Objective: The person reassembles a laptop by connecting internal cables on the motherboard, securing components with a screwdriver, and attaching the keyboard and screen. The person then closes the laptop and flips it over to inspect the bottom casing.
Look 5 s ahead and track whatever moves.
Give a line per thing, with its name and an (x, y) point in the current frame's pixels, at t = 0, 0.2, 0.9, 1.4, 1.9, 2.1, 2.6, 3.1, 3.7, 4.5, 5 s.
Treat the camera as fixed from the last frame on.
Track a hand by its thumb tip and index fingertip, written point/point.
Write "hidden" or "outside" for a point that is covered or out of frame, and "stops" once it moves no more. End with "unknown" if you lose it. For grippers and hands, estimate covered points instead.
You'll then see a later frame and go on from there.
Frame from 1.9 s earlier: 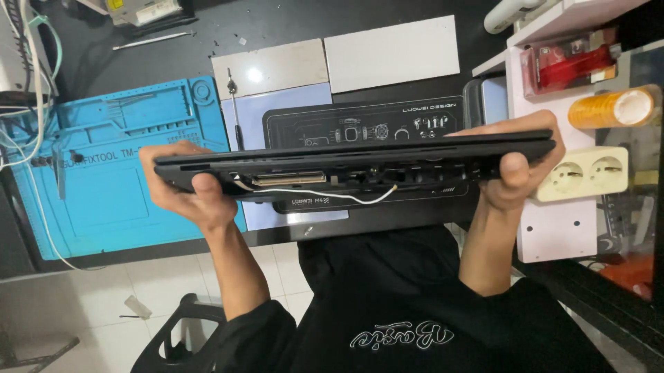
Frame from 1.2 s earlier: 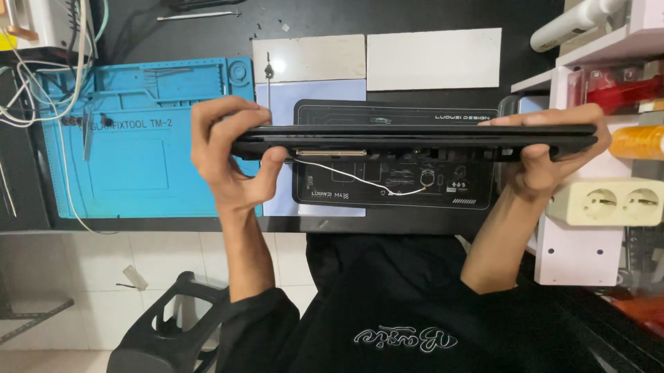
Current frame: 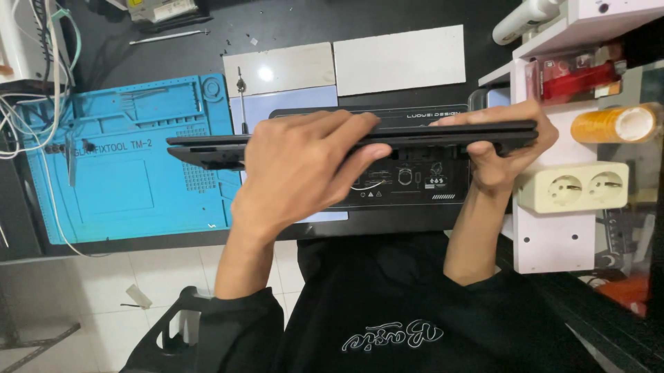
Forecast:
black laptop: (353, 143) (352, 141) (348, 143) (365, 145) (354, 148) (356, 152) (353, 128) (345, 82) (354, 91) (357, 108) (365, 148)
thin white antenna wire: (365, 186) (369, 193) (293, 169) (328, 181) (322, 181) (322, 183) (325, 150) (317, 51) (317, 27) (265, 72) (294, 188)
left hand: (386, 147)/(369, 125) (413, 142)/(398, 122) (467, 142)/(425, 132) (235, 109)/(240, 130) (146, 151)/(206, 149) (187, 164)/(194, 138) (198, 150)/(215, 120) (215, 108)/(236, 96) (266, 108)/(245, 72) (278, 206)/(245, 163) (222, 190)/(279, 160)
right hand: (481, 140)/(485, 119) (478, 136)/(483, 118) (508, 141)/(484, 120) (513, 123)/(502, 117) (508, 152)/(499, 127) (470, 167)/(482, 132) (446, 152)/(492, 113) (417, 119)/(442, 96) (449, 108)/(455, 68) (447, 109)/(443, 80) (462, 94)/(429, 82)

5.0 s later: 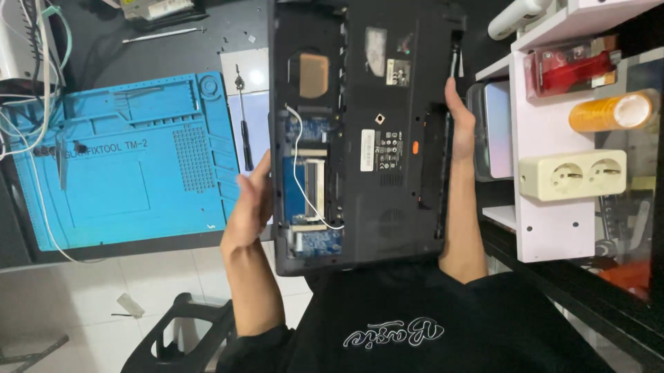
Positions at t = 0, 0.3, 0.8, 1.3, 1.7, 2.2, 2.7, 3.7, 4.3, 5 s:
black laptop: (365, 135) (362, 135) (318, 97) (346, 177) (355, 123) (352, 72) (350, 67) (354, 62) stops
thin white antenna wire: (296, 176) (299, 199) (322, 194) (373, 244) (388, 184) (384, 127) (381, 124) (398, 104) (403, 101) (405, 97)
left hand: (225, 177)/(279, 150) (278, 153)/(293, 136) (256, 186)/(242, 162) (234, 225)/(246, 207) (268, 164)/(265, 161) (268, 116)/(254, 115) (271, 115)/(252, 112) (388, 122)/(397, 104) (394, 112)/(398, 97) (403, 101)/(403, 96)
right hand: (457, 81)/(425, 70) (476, 77)/(432, 75) (490, 121)/(437, 97) (452, 132)/(425, 131) (448, 124)/(443, 89) (435, 97)/(453, 65) (435, 92)/(452, 66) (420, 103)/(415, 93) stops

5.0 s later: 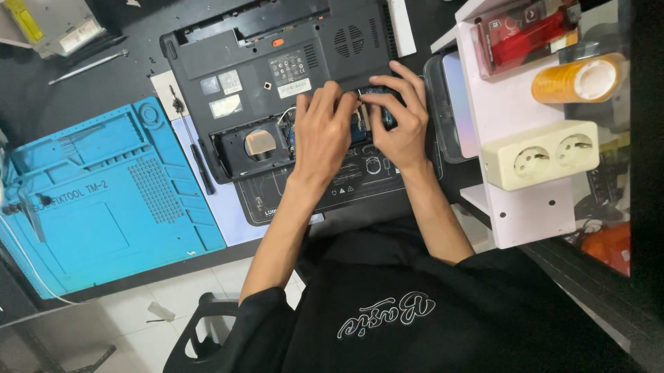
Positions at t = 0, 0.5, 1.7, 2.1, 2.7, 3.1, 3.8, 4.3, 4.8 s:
thin white antenna wire: (356, 102) (352, 101) (344, 103) (349, 99) (341, 104) (337, 108) (330, 112) (334, 110) (337, 109)
left hand: (354, 107)/(351, 104) (349, 98)/(345, 98) (333, 105)/(331, 102) (343, 113)/(342, 105) (348, 109)/(347, 103) (309, 120)/(323, 111) (309, 116)/(314, 109) (313, 118)/(318, 106) (313, 118)/(320, 107)
right hand: (375, 102)/(366, 97) (374, 103)/(368, 98) (366, 112)/(356, 105) (368, 114)/(354, 105) (368, 116)/(359, 109) (366, 115)/(350, 107) (364, 116)/(337, 109) (364, 117)/(335, 108) (356, 125)/(331, 113)

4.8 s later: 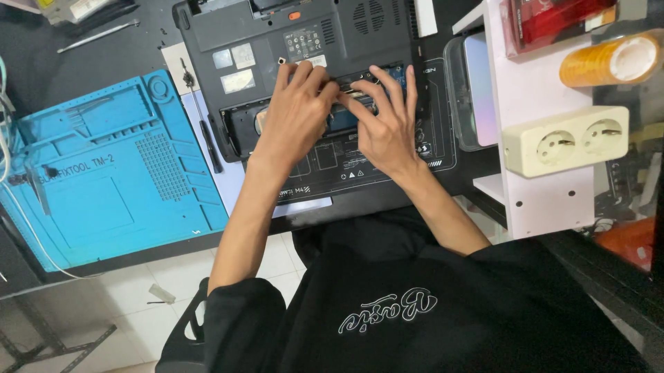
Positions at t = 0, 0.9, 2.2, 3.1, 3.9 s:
thin white antenna wire: (348, 94) (351, 94) (343, 92) (341, 93) (317, 98)
left hand: (323, 103)/(331, 92) (332, 113)/(338, 101) (324, 94)/(325, 88) (327, 96)/(327, 89) (296, 101)/(297, 100)
right hand: (366, 112)/(341, 98) (368, 124)/(346, 106) (368, 128)/(339, 98) (369, 130)/(339, 103) (366, 134)/(337, 97)

